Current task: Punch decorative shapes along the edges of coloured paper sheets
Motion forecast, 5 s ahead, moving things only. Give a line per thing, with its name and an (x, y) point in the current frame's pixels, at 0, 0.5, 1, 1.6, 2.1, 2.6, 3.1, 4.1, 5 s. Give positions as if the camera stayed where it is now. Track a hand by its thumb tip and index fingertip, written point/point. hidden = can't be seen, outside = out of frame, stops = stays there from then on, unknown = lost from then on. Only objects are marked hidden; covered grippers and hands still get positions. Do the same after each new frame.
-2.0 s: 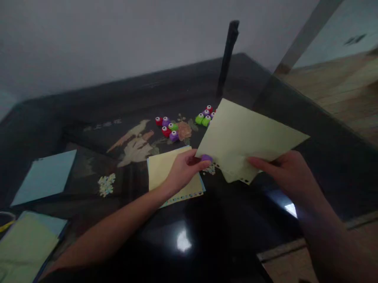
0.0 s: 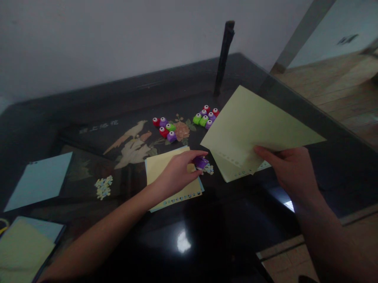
pale green paper sheet: (253, 130) (286, 116) (288, 117) (290, 118) (274, 123) (242, 146) (244, 142) (239, 151) (239, 152)
purple craft punch: (200, 164) (196, 153) (196, 132) (196, 125) (200, 125) (205, 125) (210, 126) stops
left hand: (201, 170)/(208, 155) (198, 152)/(201, 145) (197, 134)/(199, 127) (197, 126)/(198, 122) (197, 121)/(199, 114) (210, 128)/(214, 122) (211, 134)/(214, 130) (211, 141)/(214, 136) (209, 142)/(213, 138)
right hand: (253, 149)/(255, 151) (276, 137)/(277, 136) unknown

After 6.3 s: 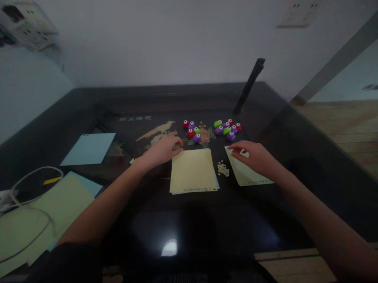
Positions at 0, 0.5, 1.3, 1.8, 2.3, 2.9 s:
yellow paper sheet: (193, 170) (193, 170) (194, 170) (192, 168) (191, 164) (190, 143)
left hand: (182, 149)/(183, 147) (182, 162)/(181, 149) (182, 160)/(182, 151) (178, 152)/(179, 151) (177, 148)/(178, 148) (171, 131)/(169, 130)
right hand: (232, 153)/(228, 150) (205, 158)/(202, 147) (206, 158)/(205, 150) (208, 150)/(204, 148) (208, 145)/(206, 144) (210, 142)/(213, 144)

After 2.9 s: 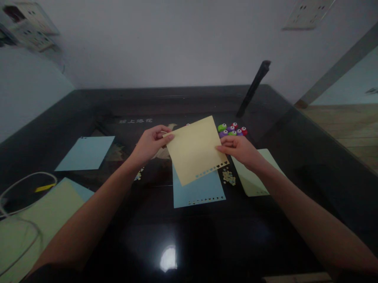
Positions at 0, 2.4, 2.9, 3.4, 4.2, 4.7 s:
yellow paper sheet: (196, 149) hidden (172, 132) (173, 132) (211, 142) (209, 145)
lime green craft punch: (201, 134) (201, 134) (203, 133) (202, 133) (245, 166) (241, 164)
right hand: (215, 148)/(219, 150) (200, 134)/(200, 133) (201, 136)/(198, 132) (202, 137)/(199, 133) (236, 175)/(236, 162) (239, 170)/(232, 164)

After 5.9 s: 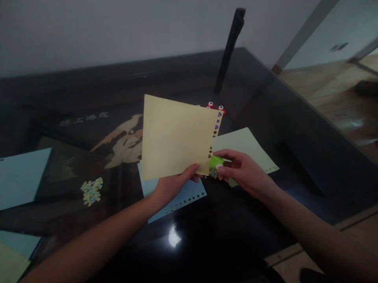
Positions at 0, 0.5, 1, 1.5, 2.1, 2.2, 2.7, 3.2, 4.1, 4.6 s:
yellow paper sheet: (180, 139) (185, 141) stops

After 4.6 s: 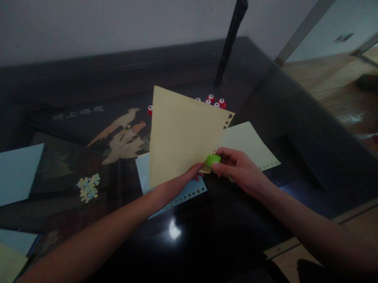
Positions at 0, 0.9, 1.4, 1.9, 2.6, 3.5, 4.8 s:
yellow paper sheet: (186, 138) (186, 138) (185, 138) (185, 137) (173, 132) (170, 131) (156, 129)
lime green craft punch: (214, 161) (214, 161) (214, 160) (212, 159) (215, 157) (221, 152) (223, 123)
right hand: (209, 168)/(210, 159) (209, 167)/(211, 160) (209, 165)/(210, 156) (209, 167)/(208, 156) (215, 155)/(208, 155) (223, 143)/(215, 157) (218, 128)/(217, 119)

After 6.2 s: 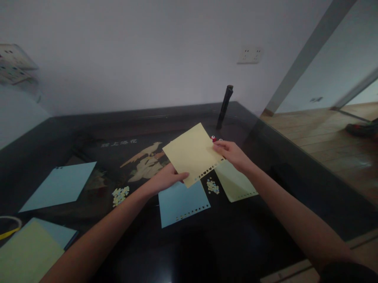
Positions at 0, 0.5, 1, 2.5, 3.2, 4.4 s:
yellow paper sheet: (194, 154) (212, 172) (242, 174) (240, 176) stops
left hand: (190, 175)/(193, 170) (186, 164)/(187, 158) (214, 161)/(217, 159) (215, 165)/(218, 162) (202, 171)/(205, 169) (162, 181)/(162, 177)
right hand: (213, 145)/(209, 149) (228, 169)/(226, 165) (256, 172)/(255, 163) (255, 176)/(251, 168) (249, 174)/(246, 174) (193, 179)/(188, 167)

